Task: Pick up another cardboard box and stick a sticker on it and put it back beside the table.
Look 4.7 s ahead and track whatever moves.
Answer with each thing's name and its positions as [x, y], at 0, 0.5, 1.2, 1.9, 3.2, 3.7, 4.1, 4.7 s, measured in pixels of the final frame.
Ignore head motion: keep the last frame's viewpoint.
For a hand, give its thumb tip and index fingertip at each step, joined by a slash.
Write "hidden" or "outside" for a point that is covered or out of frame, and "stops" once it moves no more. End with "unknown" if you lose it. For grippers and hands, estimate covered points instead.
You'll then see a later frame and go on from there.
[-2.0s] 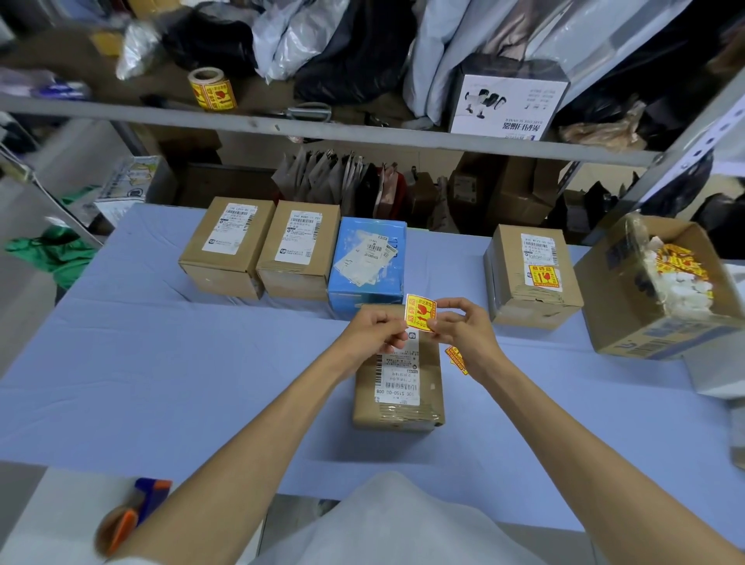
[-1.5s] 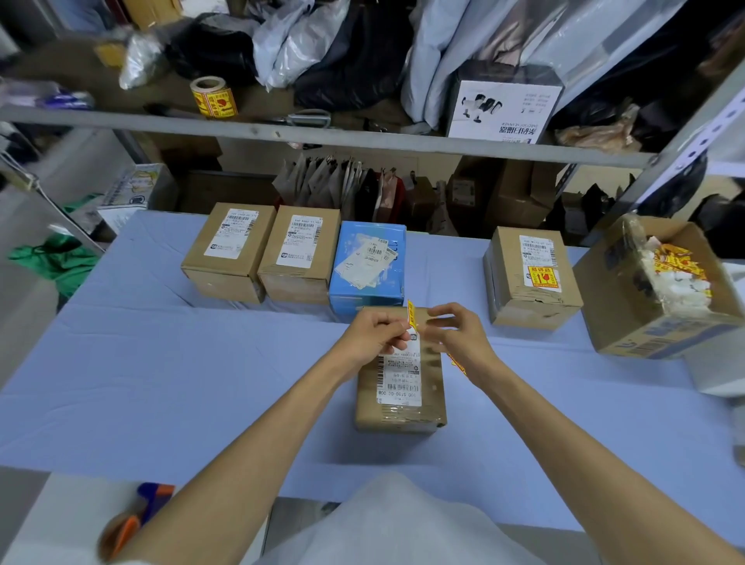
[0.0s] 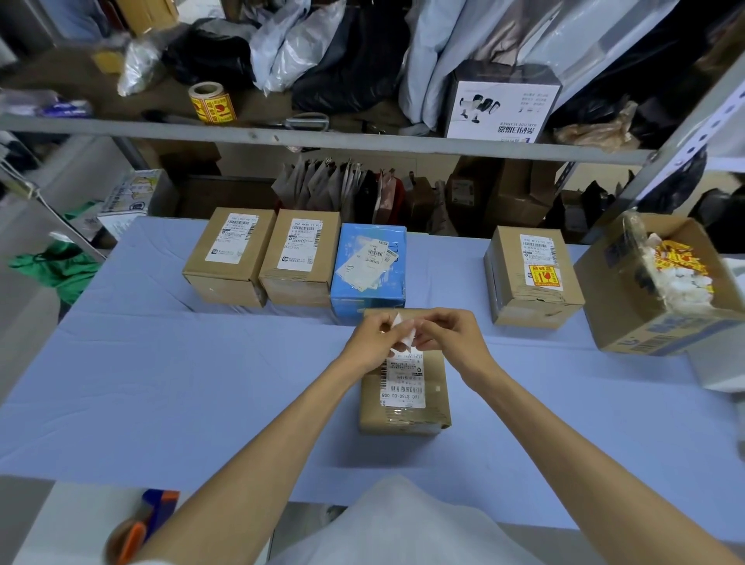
yellow and red fragile sticker: [407, 332] [420, 324] [418, 326] [410, 332] [405, 380] stops
left hand: [414, 319]/[409, 333] [379, 328]/[392, 340] [418, 326]/[413, 328] [407, 326]/[407, 323] [398, 390]/[381, 364] [401, 387]/[382, 363] [399, 376]/[375, 360] [384, 361]/[378, 357]
right hand: [419, 322]/[410, 323] [443, 321]/[434, 324] [438, 326]/[429, 327] [423, 329]/[427, 326] [423, 385]/[427, 374] [403, 395]/[423, 374] [407, 378]/[430, 370] [415, 352]/[428, 362]

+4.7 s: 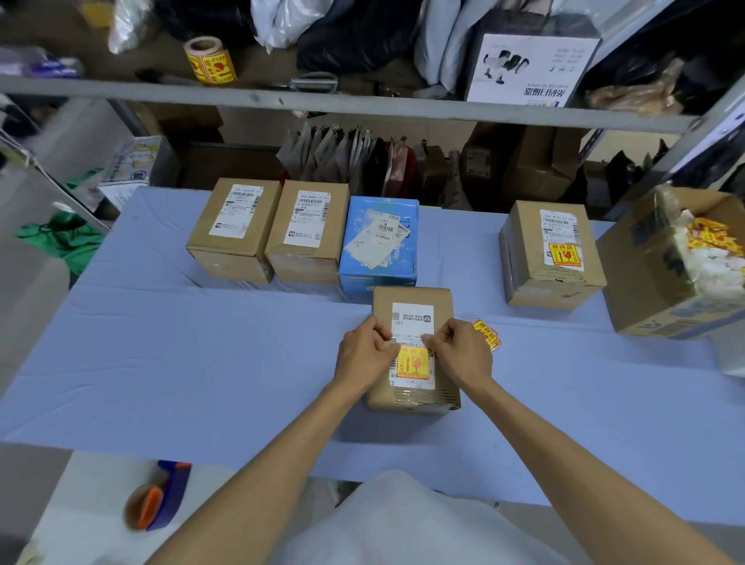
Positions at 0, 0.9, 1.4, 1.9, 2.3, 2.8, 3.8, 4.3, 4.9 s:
white sticker backing paper: hidden [421, 296] [445, 290] [516, 293] [658, 298] outside hidden hidden hidden
left hand: [394, 342]/[388, 337] [416, 293]/[418, 290] [438, 289]/[440, 288] [511, 287]/[512, 288] [613, 278]/[617, 261] [696, 255]/[693, 238] [468, 287]/[462, 274] [401, 337]/[381, 304] [411, 370]/[375, 319]
right hand: [426, 333]/[439, 343] [424, 293]/[428, 288] [437, 295]/[443, 283] [517, 293]/[521, 301] [657, 304]/[661, 303] outside [522, 292]/[514, 275] [445, 338]/[452, 319] [432, 364]/[458, 326]

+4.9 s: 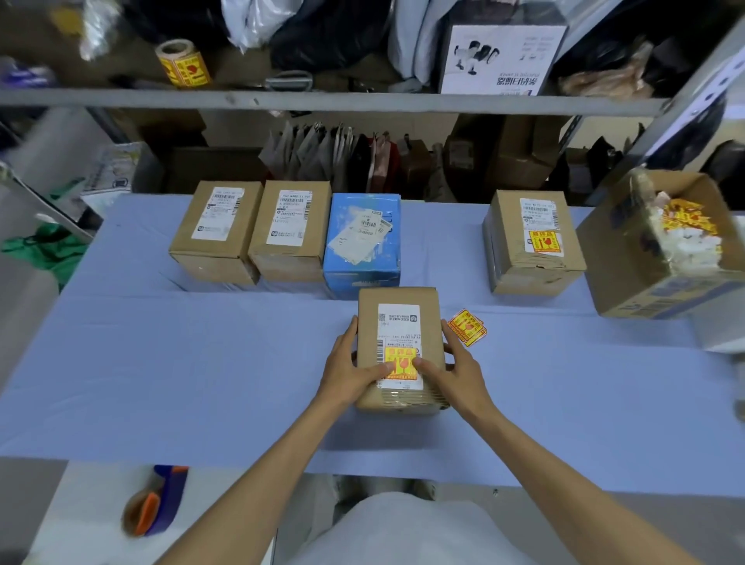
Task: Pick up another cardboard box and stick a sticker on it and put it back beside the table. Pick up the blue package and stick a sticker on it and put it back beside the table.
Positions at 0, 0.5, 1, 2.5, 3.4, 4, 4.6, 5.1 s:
cardboard box with white shipping label: [400, 347] [450, 302] [454, 238] stops
yellow and red fragile sticker: [400, 362] [453, 315] [457, 242] stops
blue package: [362, 242] [362, 242] [362, 242] [365, 233] [368, 234] [375, 312] [397, 346] [398, 352]
left hand: [395, 362]/[359, 314] [449, 316]/[417, 270] [451, 248]/[424, 209] [353, 248]/[331, 218] [357, 253]/[339, 215] [355, 332]/[338, 288] [369, 346]/[357, 323] [371, 343]/[355, 322]
right hand: [415, 355]/[440, 316] [471, 312]/[490, 292] [469, 242]/[485, 216] [395, 241]/[398, 224] [381, 247]/[400, 227] [390, 330]/[407, 304] [421, 344]/[436, 336] [463, 327]/[479, 318]

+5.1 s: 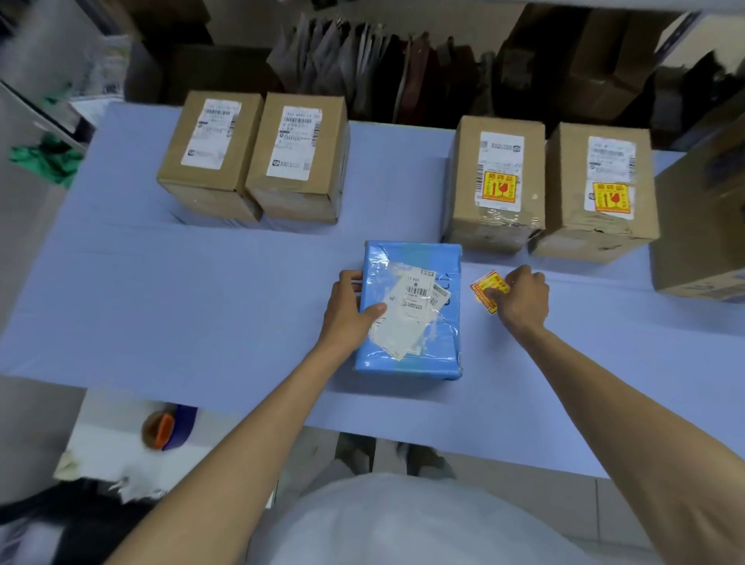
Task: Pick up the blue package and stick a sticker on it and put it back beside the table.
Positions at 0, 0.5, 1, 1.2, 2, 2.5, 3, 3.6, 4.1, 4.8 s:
yellow and red fragile sticker: [491, 290] [495, 282] [449, 272] [433, 260] [416, 275] [417, 276] [418, 278] [421, 275] [444, 266] [436, 275]
white sticker backing paper: hidden hidden hidden hidden hidden hidden hidden [413, 267] [393, 266] [402, 276]
left hand: [382, 304]/[366, 279] [384, 305]/[366, 279] [435, 263]/[434, 264] [415, 259]/[412, 260] [407, 273]/[411, 279] [411, 278]/[417, 281] [413, 275]/[416, 279] [421, 256]/[410, 274] [388, 262]/[405, 268] [416, 270]/[422, 274]
right hand: [490, 291]/[510, 283] [493, 281]/[499, 278] [444, 272]/[449, 262] [431, 268]/[439, 259] [420, 269]/[430, 253] [424, 279]/[412, 272] [416, 276]/[412, 273] [432, 262]/[423, 265] [466, 261]/[458, 263] [457, 265]/[445, 269]

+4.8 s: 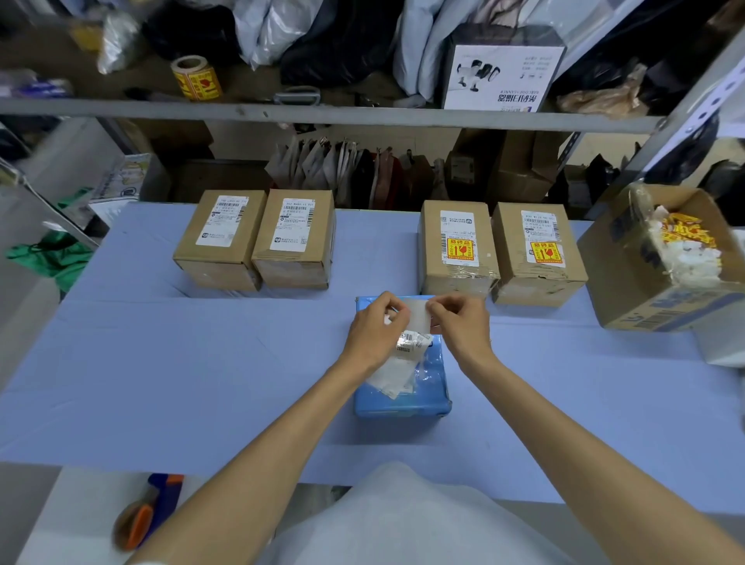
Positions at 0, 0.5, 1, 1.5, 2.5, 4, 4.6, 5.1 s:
yellow and red fragile sticker: [418, 315] [407, 309] [402, 326] [400, 340] [402, 367] stops
white sticker backing paper: [390, 317] [387, 317] hidden hidden hidden [398, 319] [415, 305] [426, 305]
left hand: [402, 310]/[407, 314] [408, 311]/[402, 304] [394, 317]/[392, 318] [383, 337]/[384, 334] [388, 365]/[380, 355] [400, 308]/[407, 318] [414, 306]/[413, 299] [423, 301]/[423, 301]
right hand: [433, 305]/[425, 307] [426, 318]/[415, 307] [415, 328]/[418, 318] [411, 343]/[419, 331] [423, 368]/[420, 359] [399, 319]/[398, 312] [419, 299]/[415, 301] [422, 300]/[428, 297]

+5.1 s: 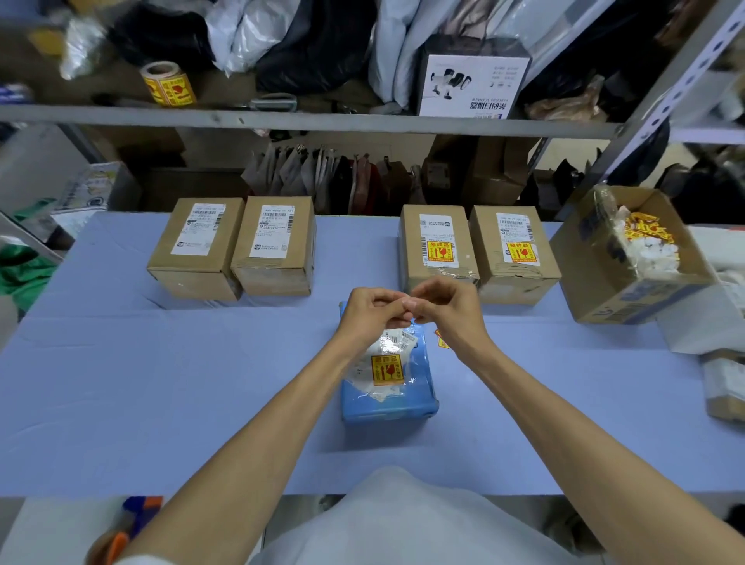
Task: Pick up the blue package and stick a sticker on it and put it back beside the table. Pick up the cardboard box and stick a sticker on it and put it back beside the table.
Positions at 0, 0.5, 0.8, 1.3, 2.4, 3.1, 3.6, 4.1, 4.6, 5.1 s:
blue package: [387, 365] [387, 365] [387, 365] [387, 365] [387, 365] [381, 355] [357, 274] [356, 242] [353, 245] [349, 240]
yellow and red fragile sticker: [387, 369] [387, 369] [387, 369] [387, 369] [387, 369] [383, 368] [358, 281] [358, 250] [353, 254] [350, 249]
white sticker backing paper: [410, 306] [487, 289] [582, 300] [666, 243] hidden hidden hidden hidden hidden hidden
left hand: [407, 302]/[407, 303] [471, 292]/[478, 273] [530, 281]/[537, 265] [624, 237]/[622, 226] [381, 310]/[377, 284] [372, 380]/[343, 351] [338, 288]/[323, 269] [341, 258]/[329, 240] [336, 264]/[323, 238] [253, 240]/[238, 230]
right hand: [406, 301]/[411, 298] [487, 293]/[489, 293] [562, 297]/[570, 295] [661, 244]/[665, 239] [419, 309]/[426, 302] [396, 377]/[418, 341] [369, 289]/[383, 268] [369, 260]/[384, 240] [366, 269]/[376, 250] [300, 242]/[305, 230]

